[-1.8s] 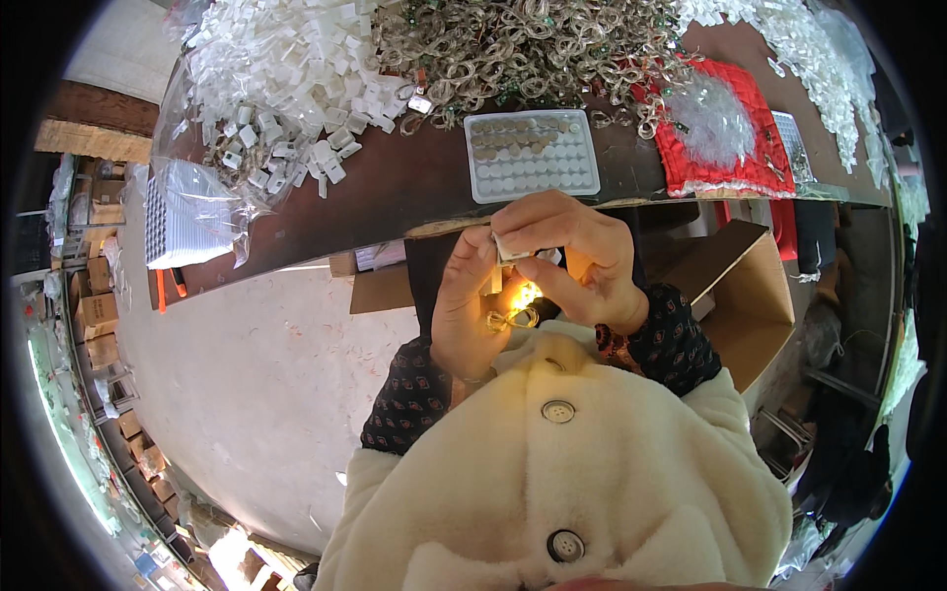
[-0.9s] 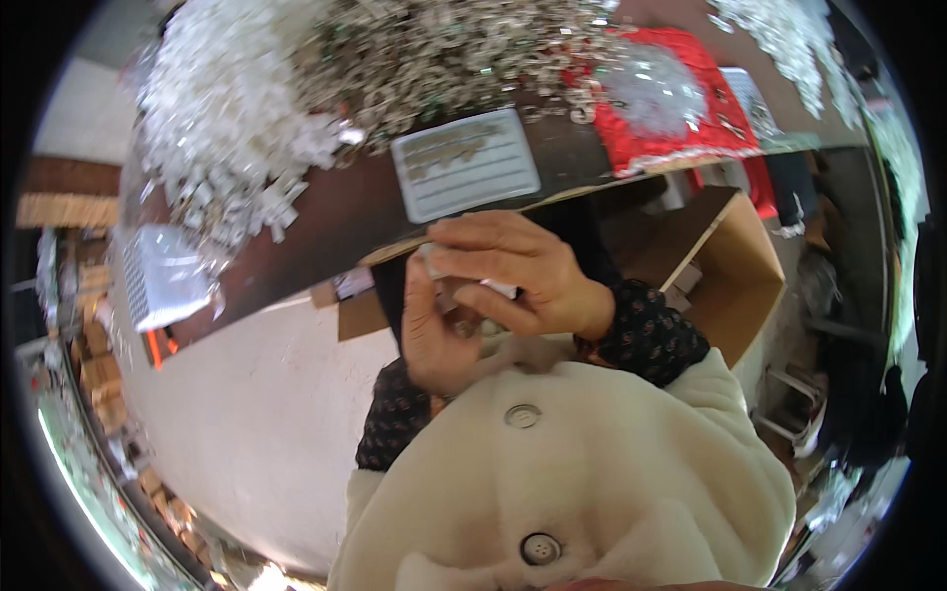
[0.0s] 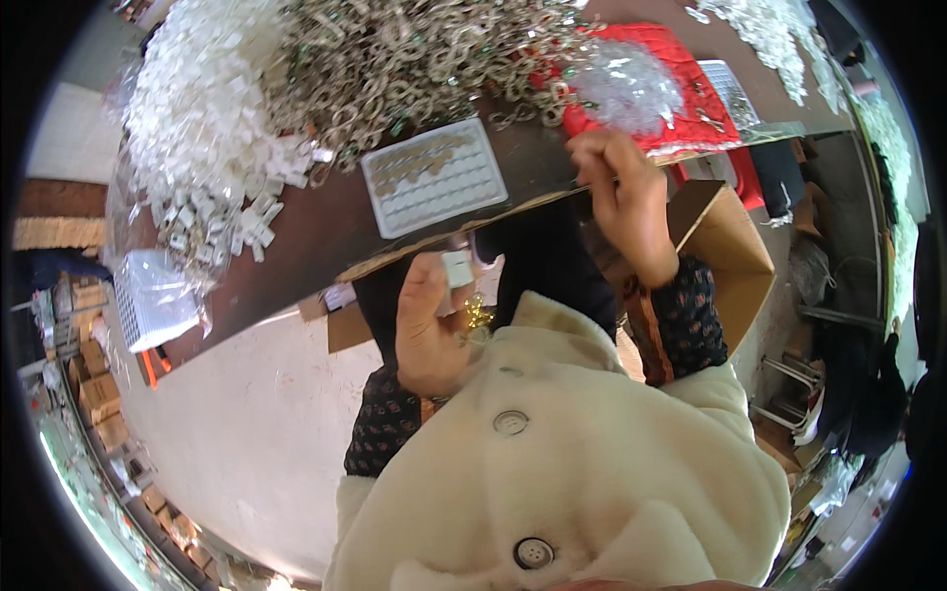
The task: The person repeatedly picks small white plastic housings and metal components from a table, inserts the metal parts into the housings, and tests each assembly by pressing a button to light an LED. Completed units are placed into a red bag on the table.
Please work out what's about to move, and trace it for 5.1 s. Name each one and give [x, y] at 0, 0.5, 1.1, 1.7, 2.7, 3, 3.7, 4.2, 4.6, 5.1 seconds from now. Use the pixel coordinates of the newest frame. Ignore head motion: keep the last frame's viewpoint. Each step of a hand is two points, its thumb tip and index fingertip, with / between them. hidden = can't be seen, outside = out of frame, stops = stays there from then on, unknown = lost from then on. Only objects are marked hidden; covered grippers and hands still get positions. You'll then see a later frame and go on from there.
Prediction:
white battery housing with LED wire string: [457, 269] [448, 286] [465, 284] [468, 298] [420, 285] [417, 283] hidden hidden hidden hidden
coiled LED wire string: hidden hidden hidden [573, 95] hidden hidden hidden hidden [473, 251] [461, 272]
left hand: [434, 264]/[449, 274] [436, 282]/[439, 274] [441, 268]/[459, 261] [443, 261]/[465, 275] [450, 260]/[454, 249] [435, 259]/[439, 254] [279, 222]/[261, 233] [275, 207]/[261, 206] [418, 277]/[405, 244] [431, 277]/[436, 254]
right hand: [584, 164]/[574, 147] [482, 293]/[444, 279] [515, 216]/[515, 198] [583, 87]/[586, 76] [481, 246]/[459, 228] [461, 256]/[443, 251] [459, 246]/[447, 240] [471, 237]/[462, 228] [454, 204]/[446, 195] [459, 260]/[450, 248]

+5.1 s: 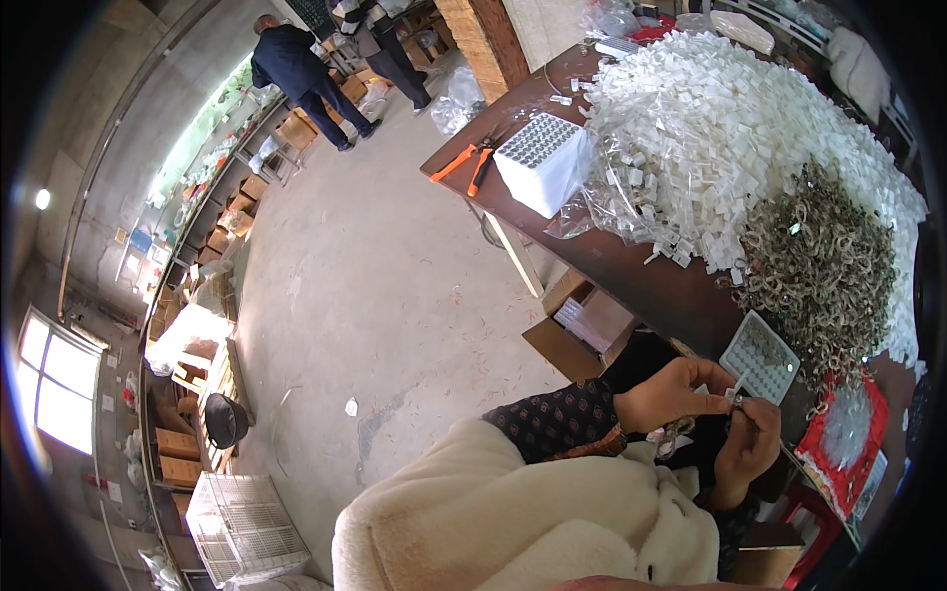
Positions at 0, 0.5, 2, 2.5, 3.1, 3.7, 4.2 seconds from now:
white hinged plastic housing: [735, 393] [713, 372] [721, 355] [721, 357] [711, 363] [709, 360] [709, 356]
coiled LED wire string: [740, 417] [737, 420] hidden hidden [728, 415] [730, 415] [701, 418]
left hand: [725, 402]/[730, 395] [699, 400]/[711, 377] [706, 378]/[707, 363] [704, 379]/[710, 362] [702, 383]/[697, 367] [698, 383]/[691, 364] [696, 360]/[694, 361]
right hand: [743, 411]/[749, 402] [729, 408]/[738, 397] [715, 401]/[727, 385] [716, 401]/[728, 384] [713, 400]/[726, 379] [715, 399]/[735, 384] [707, 392]/[723, 386]

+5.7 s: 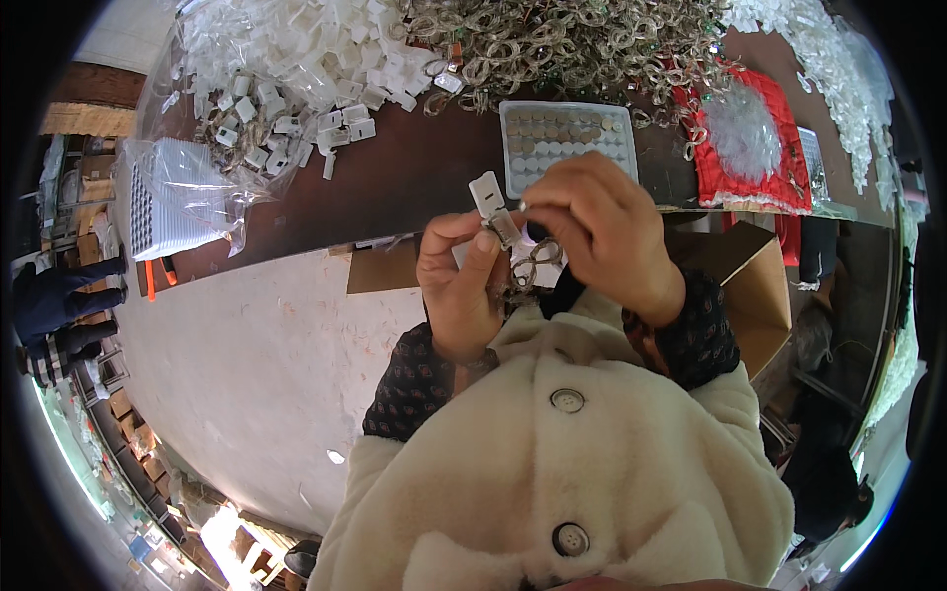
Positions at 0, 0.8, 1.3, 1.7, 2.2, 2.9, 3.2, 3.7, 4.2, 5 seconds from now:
white battery housing with LED wire string: [462, 256] [452, 251] [457, 247] hidden hidden hidden hidden hidden hidden [527, 273]
white hinged plastic housing: [493, 205] [479, 201] [483, 194] [512, 198] [519, 239] [513, 259] [510, 257] [525, 258] [547, 244] [572, 257]
coiled LED wire string: [537, 259] [526, 252] [522, 262] [538, 261] [541, 320] [533, 327] [531, 322] [540, 321] [549, 300] [574, 310]
left hand: [483, 239]/[476, 222] [470, 230]/[468, 216] [477, 229]/[473, 218] [502, 215]/[503, 208] [497, 262]/[499, 252] [471, 252]/[516, 234] [474, 263]/[517, 239] [495, 261]/[544, 248] [528, 240]/[543, 232] [544, 251]/[557, 244]
right hand: [543, 217]/[539, 197] [538, 195]/[522, 168] [527, 213]/[518, 198] [535, 206]/[526, 203] [533, 225]/[515, 211] [539, 272]/[535, 271] [535, 270]/[525, 263] [552, 296]/[548, 269] [725, 178]/[729, 170] [626, 244]/[617, 236]

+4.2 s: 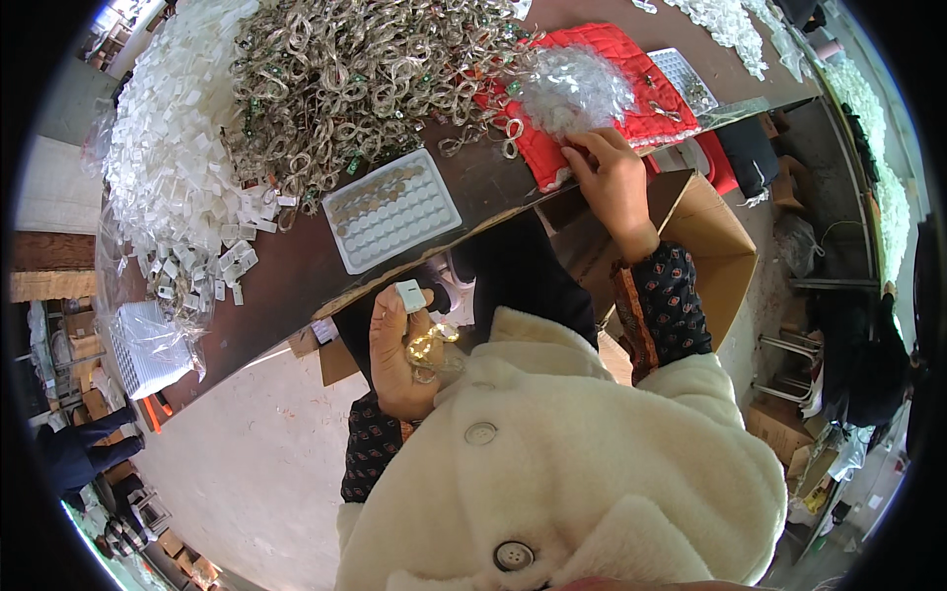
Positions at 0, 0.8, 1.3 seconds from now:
white hinged plastic housing: [410, 295] [413, 302] [394, 318]
coiled LED wire string: [431, 341] [433, 346] [416, 362]
left hand: [388, 299]/[405, 286] [383, 308]/[399, 296] [387, 322]/[386, 309]
right hand: [573, 150]/[573, 140] [442, 274]/[421, 273] [415, 319]/[395, 311]

